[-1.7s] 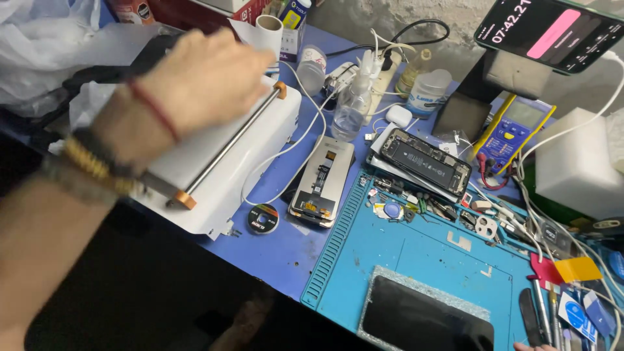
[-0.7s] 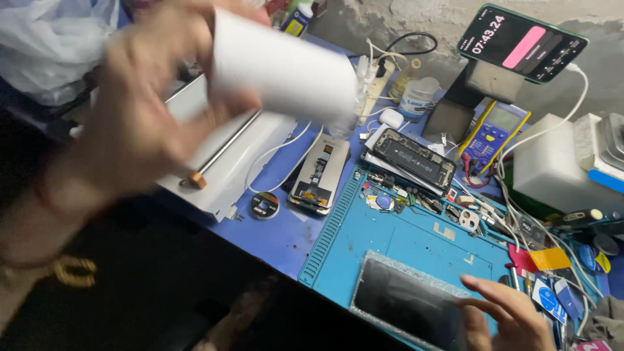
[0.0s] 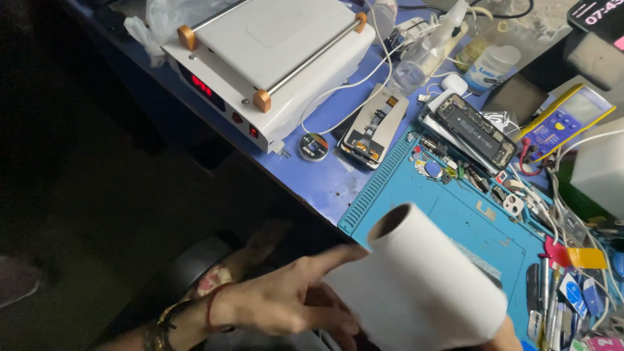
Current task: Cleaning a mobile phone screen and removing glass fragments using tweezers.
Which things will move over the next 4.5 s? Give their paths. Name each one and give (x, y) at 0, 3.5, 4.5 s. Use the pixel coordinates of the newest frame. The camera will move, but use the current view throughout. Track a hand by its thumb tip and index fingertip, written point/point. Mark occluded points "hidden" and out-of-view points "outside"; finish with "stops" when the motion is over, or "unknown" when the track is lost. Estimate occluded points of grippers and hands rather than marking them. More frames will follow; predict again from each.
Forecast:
white tissue roll: (434, 276) outside outside
folded white tissue: hidden (302, 252) (328, 253)
left hand: (352, 329)/(373, 260) (315, 269)/(296, 295) (310, 244)/(312, 238)
right hand: (421, 258)/(426, 255) (315, 277)/(302, 249) (447, 56)/(495, 21)

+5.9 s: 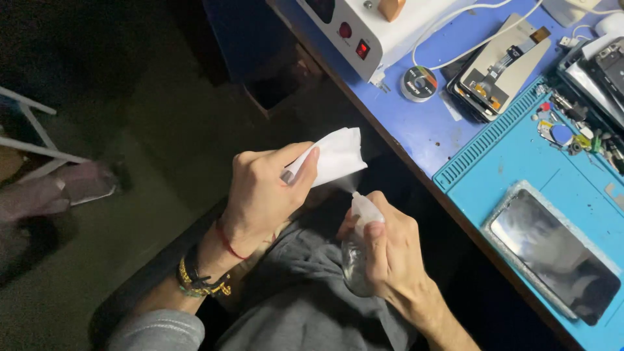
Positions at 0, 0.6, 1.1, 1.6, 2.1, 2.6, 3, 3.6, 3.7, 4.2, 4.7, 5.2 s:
folded white tissue: (333, 158) (357, 161) (352, 154) (422, 181) (514, 280) (498, 313) outside (606, 280) (611, 262) (590, 282) (577, 261) (590, 259)
clear spray bottle: (361, 246) outside outside (571, 5) (571, 5) hidden hidden hidden hidden hidden hidden hidden
left hand: (314, 152)/(313, 157) (337, 150)/(338, 149) (333, 135)/(334, 137) (413, 164)/(409, 169) (547, 273)/(529, 265) (543, 331)/(532, 345) (580, 238)/(589, 222) (555, 265)/(613, 219) (560, 266)/(611, 216) (553, 268)/(614, 214) (558, 268)/(611, 213) (553, 269)/(603, 219)
right hand: (376, 222)/(348, 233) outside outside outside (494, 288)/(496, 264) (532, 346)/(506, 307) outside (571, 304)/(592, 283) (542, 284)/(593, 267) (550, 304)/(582, 285) (543, 296)/(575, 262) (555, 296)/(574, 271)

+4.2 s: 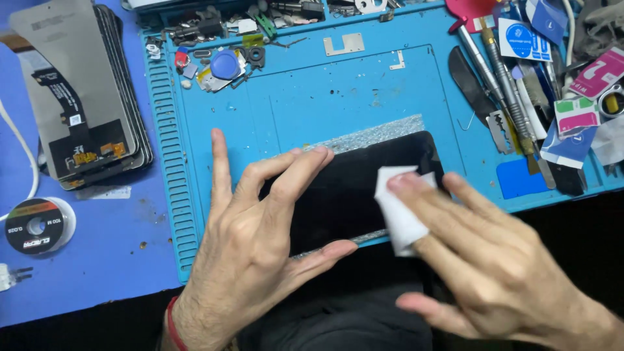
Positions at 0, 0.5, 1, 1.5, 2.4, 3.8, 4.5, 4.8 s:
folded white tissue: (402, 208) (368, 207) (378, 182) (415, 167) (377, 167) (397, 150) (409, 146) (392, 150)
left hand: (360, 240)/(321, 150) (360, 243)/(319, 152) (360, 246)/(325, 160) (325, 253)/(281, 178) (323, 267)/(266, 175) (309, 238)/(282, 181) (307, 232)/(281, 178) (311, 233)/(278, 174)
right hand: (389, 297)/(402, 213) (370, 311)/(371, 205) (378, 296)/(388, 198) (396, 290)/(399, 184) (366, 274)/(365, 188) (409, 184)/(408, 166) (425, 182)/(413, 159) (417, 185)/(404, 165)

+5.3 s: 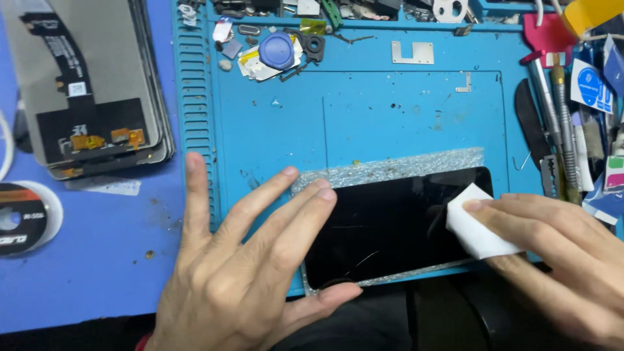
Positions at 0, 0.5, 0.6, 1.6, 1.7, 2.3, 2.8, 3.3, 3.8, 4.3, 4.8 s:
folded white tissue: (478, 224) (393, 264) (441, 211) (351, 236) (382, 262) (395, 245) (344, 274) (318, 255) (333, 218) (348, 248) (329, 277)
left hand: (364, 285)/(326, 197) (363, 290)/(319, 199) (364, 300)/(320, 201) (361, 302)/(309, 199) (362, 298)/(308, 200) (358, 316)/(301, 198) (343, 339)/(283, 188) outside/(285, 199) outside/(276, 206) outside/(266, 221) (340, 334)/(265, 224)
right hand: (490, 289)/(474, 250) outside/(392, 252) (409, 348)/(415, 219) outside/(361, 242) outside/(375, 250) (384, 336)/(375, 251) outside/(345, 264) outside/(330, 252) (340, 326)/(338, 233) (343, 349)/(337, 254) outside/(331, 273)

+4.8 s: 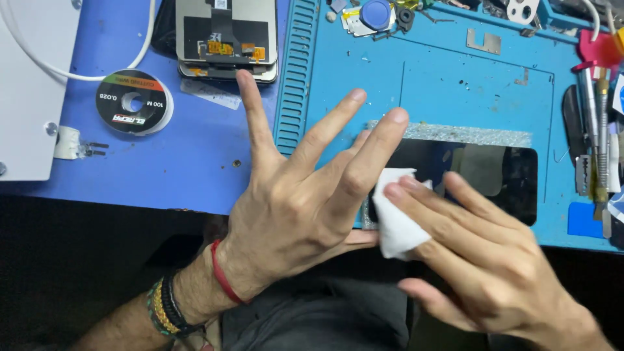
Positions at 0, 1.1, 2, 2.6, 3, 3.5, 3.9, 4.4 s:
folded white tissue: (399, 214) (393, 193) (389, 203) (390, 190) (379, 194) (383, 173) (407, 182) (407, 187)
left hand: (423, 242)/(396, 128) (410, 252)/(389, 133) (411, 252)/(388, 131) (407, 250)/(387, 132) (397, 269)/(385, 129) (399, 253)/(386, 128) (415, 238)/(389, 134) (408, 244)/(392, 139)
right hand: (401, 279)/(397, 213) (374, 252)/(394, 197) (383, 269)/(388, 205) (374, 260)/(383, 190) (370, 254)/(379, 182) (379, 238)/(391, 193) (387, 243)/(403, 201) (384, 248)/(401, 206)

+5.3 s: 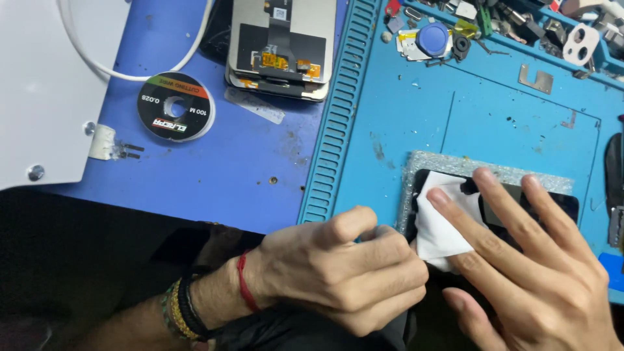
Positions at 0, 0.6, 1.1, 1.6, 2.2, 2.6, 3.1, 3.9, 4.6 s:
folded white tissue: (445, 222) (435, 184) (498, 232) (529, 292) (495, 254) (452, 224) (445, 190) (449, 190) (467, 193)
left hand: (420, 275)/(389, 283) (422, 275)/(399, 276) (425, 261)/(412, 253) (462, 335)/(448, 311) (454, 311)/(425, 279) (444, 286)/(423, 270) (438, 288)/(426, 255) (438, 286)/(428, 255) (432, 287)/(420, 258)
right hand: (443, 281)/(452, 254) (435, 274)/(428, 215) (542, 308)/(502, 212) outside/(534, 307) (514, 307)/(492, 280) (459, 268)/(454, 229) (454, 240)/(454, 232) (452, 234)/(451, 215) (454, 240)/(452, 204)

